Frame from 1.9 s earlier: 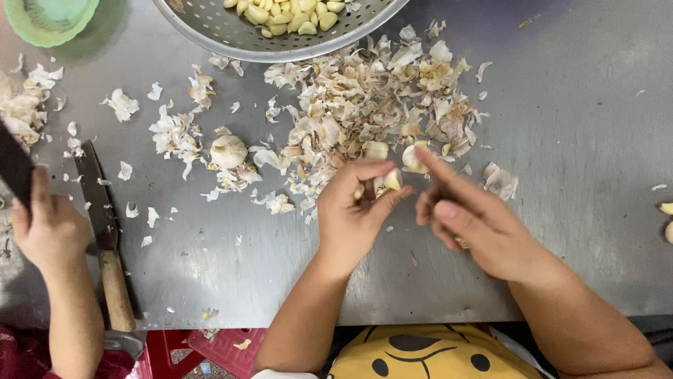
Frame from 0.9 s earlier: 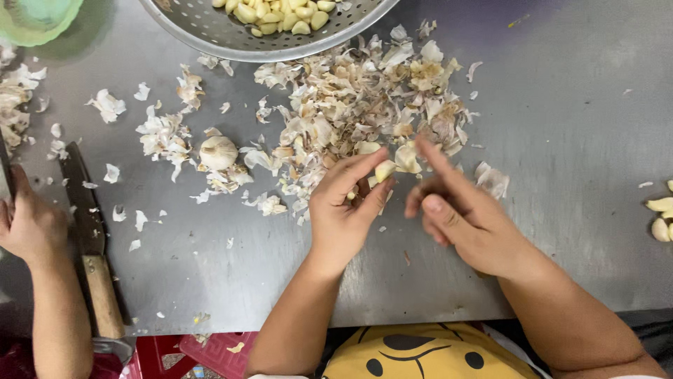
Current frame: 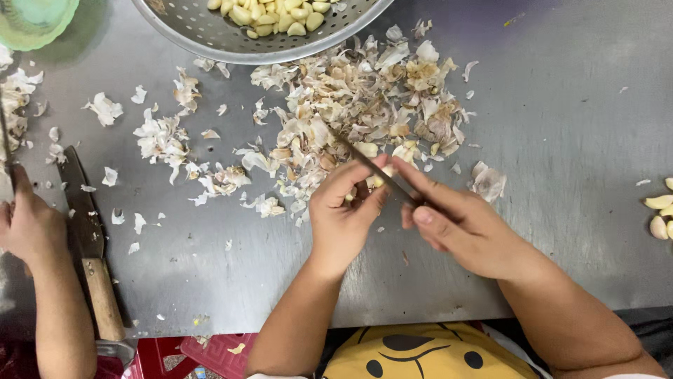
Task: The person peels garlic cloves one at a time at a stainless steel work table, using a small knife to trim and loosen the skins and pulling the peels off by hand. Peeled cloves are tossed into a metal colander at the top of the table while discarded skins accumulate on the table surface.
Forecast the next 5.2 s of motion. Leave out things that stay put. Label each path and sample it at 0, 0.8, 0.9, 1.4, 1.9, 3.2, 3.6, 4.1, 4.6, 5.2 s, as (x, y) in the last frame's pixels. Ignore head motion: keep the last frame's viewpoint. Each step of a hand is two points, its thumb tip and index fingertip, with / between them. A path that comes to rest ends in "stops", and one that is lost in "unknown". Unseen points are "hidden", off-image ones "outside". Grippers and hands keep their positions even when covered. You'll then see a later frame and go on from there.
knife with dark blade and wooden handle: (408, 198) (414, 189) (414, 187) (421, 189) (460, 180) (433, 176) (413, 196) (442, 170) (428, 191) (425, 179)
plump garlic clove: (383, 175) (388, 170) (390, 172) (387, 174) (380, 173) (386, 183) (387, 175) (391, 185) (387, 178) (388, 175)
slim garlic clove: (351, 194) (361, 189) hidden hidden hidden (363, 215) (369, 212) (364, 214) (350, 197) (327, 147)
left hand: (386, 188)/(381, 163) (380, 187)/(367, 152) (387, 185)/(382, 162) (384, 186)/(385, 163) (376, 183)/(375, 163) (371, 185)/(380, 184) (377, 182)/(382, 176) (380, 193)/(394, 168) (385, 193)/(386, 165) (385, 190)/(386, 163)
right hand: (419, 211)/(400, 161) (424, 202)/(399, 160) (426, 201)/(399, 159) (435, 189)/(397, 197) (446, 184)/(439, 131) (446, 189)/(425, 150) (425, 211)/(404, 165) (450, 173)/(420, 166) (437, 200)/(412, 168) (436, 191)/(414, 154)

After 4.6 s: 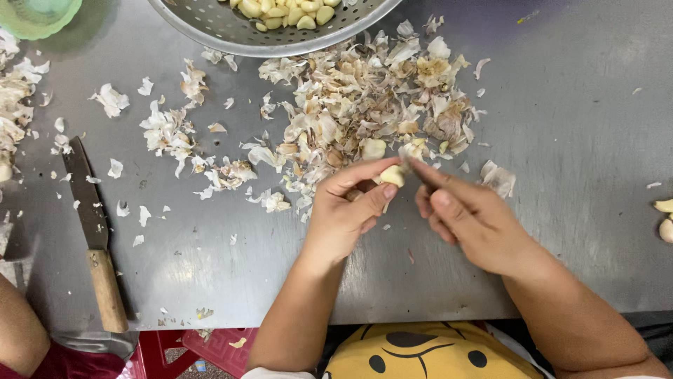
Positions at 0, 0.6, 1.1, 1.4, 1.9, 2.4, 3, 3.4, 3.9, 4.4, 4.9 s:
knife with dark blade and wooden handle: (433, 189) (430, 178) (448, 165) (444, 160) (445, 164) (425, 189) (446, 194) (415, 196) (407, 200) (436, 170) (426, 190)
plump garlic clove: (392, 176) (393, 173) (380, 168) (303, 9) hidden hidden hidden hidden hidden hidden hidden
slim garlic clove: (354, 195) (333, 143) (313, 97) (301, 67) (378, 159) (393, 172) (376, 173) (383, 179) (381, 174) (377, 168) (391, 175)
left hand: (390, 191)/(391, 163) (390, 188)/(391, 161) (374, 175)/(377, 159) (299, 48)/(287, 13) (382, 163)/(377, 138) (392, 183)/(383, 174) (385, 182)/(373, 162) (389, 187)/(378, 172) (382, 182)/(381, 167) (382, 180)/(373, 159) (387, 191)/(380, 172)
right hand: (442, 200)/(418, 166) (442, 190)/(420, 153) (463, 163)/(428, 162) (460, 157)/(432, 125) (453, 168)/(461, 108) (444, 193)/(404, 168) (438, 207)/(425, 153) (431, 208)/(403, 174) (416, 218)/(397, 172) (444, 188)/(432, 139) (443, 191)/(406, 210)

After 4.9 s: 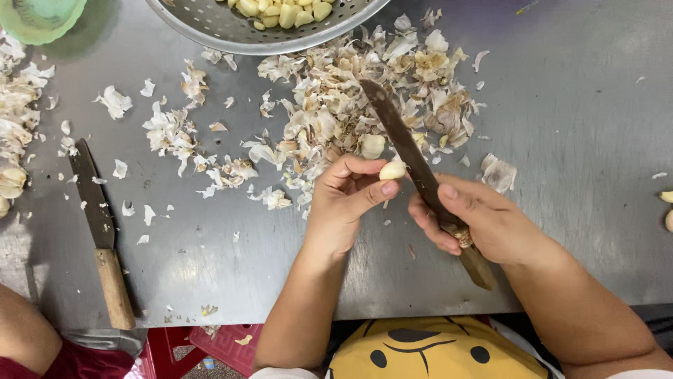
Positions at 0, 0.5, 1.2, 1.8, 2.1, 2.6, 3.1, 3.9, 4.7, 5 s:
knife with dark blade and wooden handle: (427, 185) (435, 186) (428, 183) (419, 195) (425, 188) (425, 192) (441, 167) (421, 187) (412, 193) (422, 186)
left hand: (389, 187)/(381, 168) (385, 190)/(383, 169) (389, 187)/(384, 167) (387, 186)/(379, 172) (385, 184)/(387, 159) (379, 182)/(384, 161) (373, 180)/(384, 160) (378, 179)/(372, 155) (380, 181)/(373, 157) (383, 181)/(377, 156)
right hand: (444, 185)/(408, 205) (457, 180)/(421, 218) (452, 186)/(416, 206) (439, 203)/(402, 175) (443, 195)/(403, 195) (437, 209)/(420, 154) (454, 182)/(432, 142) (434, 194)/(407, 164) (427, 206)/(407, 161) (433, 192)/(402, 160)

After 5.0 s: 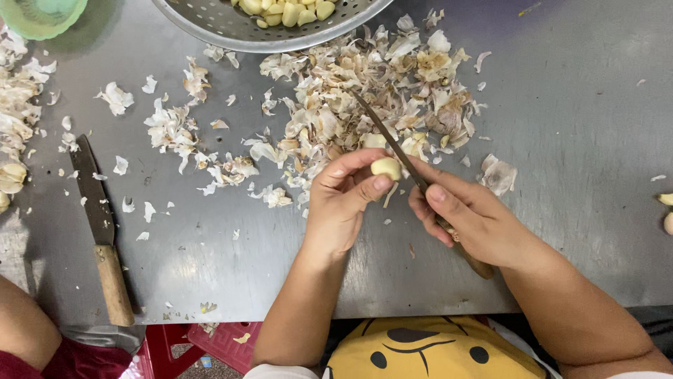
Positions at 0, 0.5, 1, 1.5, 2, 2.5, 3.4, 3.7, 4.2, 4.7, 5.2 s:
knife with dark blade and wooden handle: (423, 186) (420, 190) (439, 188) (448, 160) (474, 131) (482, 122) (475, 140) (462, 157) (466, 148) (418, 186) (415, 197)
slim garlic clove: (386, 168) (386, 169) (385, 169) (371, 154) (267, 22) stops
garlic clove in papery white skin: (373, 141) (373, 141) (373, 141) (372, 143) (370, 144) (372, 132) (416, 172) (417, 171) (406, 161) (400, 159) (400, 170)
left hand: (383, 181)/(378, 155) (379, 181)/(378, 157) (377, 179)/(374, 147) (370, 158)/(366, 133) (385, 193)/(386, 167) (380, 141)/(378, 120) (410, 189)/(414, 153) (418, 197)/(434, 170) (402, 179)/(398, 147) (393, 182)/(388, 153) (396, 195)/(387, 161)
right hand: (434, 192)/(402, 160) (436, 200)/(405, 164) (445, 190)/(421, 150) (460, 154)/(427, 183) (480, 126)/(478, 79) (475, 133)/(451, 111) (439, 167)/(438, 157) (435, 187)/(435, 165) (440, 180)/(441, 140) (418, 204)/(413, 144) (425, 218)/(419, 170)

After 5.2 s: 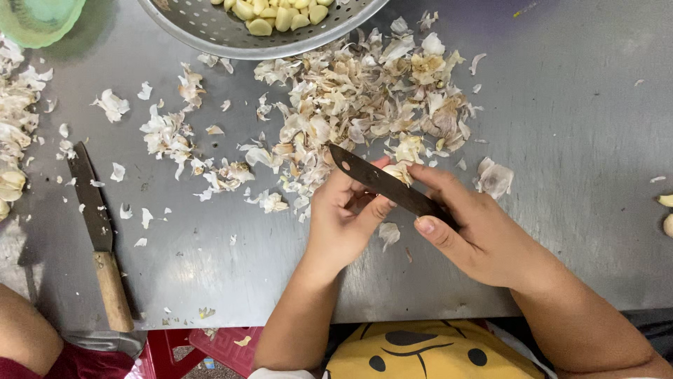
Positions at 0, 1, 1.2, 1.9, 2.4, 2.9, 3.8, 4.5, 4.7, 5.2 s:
knife with dark blade and wooden handle: (412, 200) (433, 174) (438, 164) (460, 142) (417, 188) (418, 192) (430, 195) (429, 192) (433, 178) (412, 196)
garlic clove in papery white skin: (396, 174) (402, 172) (410, 160) (385, 161) (394, 164) (395, 168) (389, 181) (391, 176) (392, 172) (382, 178)
small garlic clove: hidden hidden hidden hidden hidden (370, 176) (359, 188) (358, 187) (361, 188) (357, 181)
left hand: (393, 198)/(384, 164) (380, 180)/(393, 151) (378, 162)/(391, 142) (379, 172)/(385, 145) (383, 177)/(390, 148) (385, 187)/(388, 159) (396, 188)/(392, 165) (392, 185)/(387, 167) (384, 176)/(391, 164) (382, 186)/(374, 169)
right hand: (422, 221)/(416, 172) (451, 172)/(426, 178) (453, 164)/(432, 170) (467, 151)/(458, 111) (429, 201)/(410, 153) (432, 203)/(406, 159) (449, 195)/(423, 230) (430, 197)/(404, 162) (448, 181)/(407, 161) (423, 213)/(396, 170)

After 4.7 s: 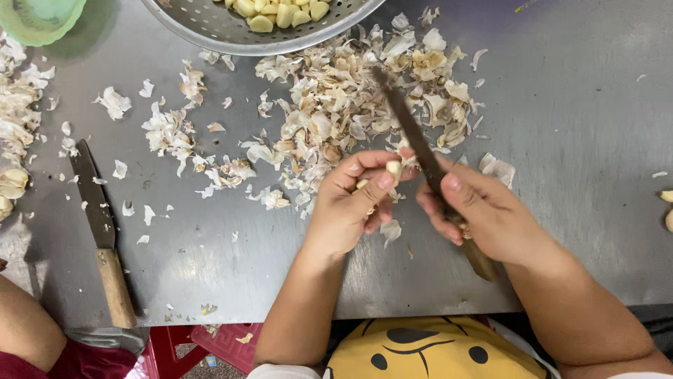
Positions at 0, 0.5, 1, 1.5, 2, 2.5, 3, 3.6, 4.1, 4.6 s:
knife with dark blade and wooden handle: (434, 175) (413, 192) (416, 195) (452, 174) (429, 189) (407, 191) (409, 196) (456, 177) (422, 189) (435, 169)
small garlic clove: (362, 184) (358, 178) (358, 179) (353, 182) (348, 184) hidden hidden hidden (351, 179) (347, 185)
left hand: (385, 173)/(392, 161) (383, 183)/(375, 166) (383, 183)/(379, 168) (374, 174)/(386, 152) (381, 175)/(384, 154) (373, 171)/(381, 154) (372, 171)/(382, 153) (371, 178)/(387, 153) (381, 178)/(379, 161) (377, 176)/(383, 163)
right hand: (449, 177)/(408, 158) (424, 209)/(398, 167) (438, 205)/(400, 176) (448, 191)/(427, 138) (432, 202)/(405, 162) (410, 211)/(400, 156) (418, 219)/(407, 158) (456, 186)/(430, 139) (431, 201)/(404, 162) (446, 179)/(422, 141)

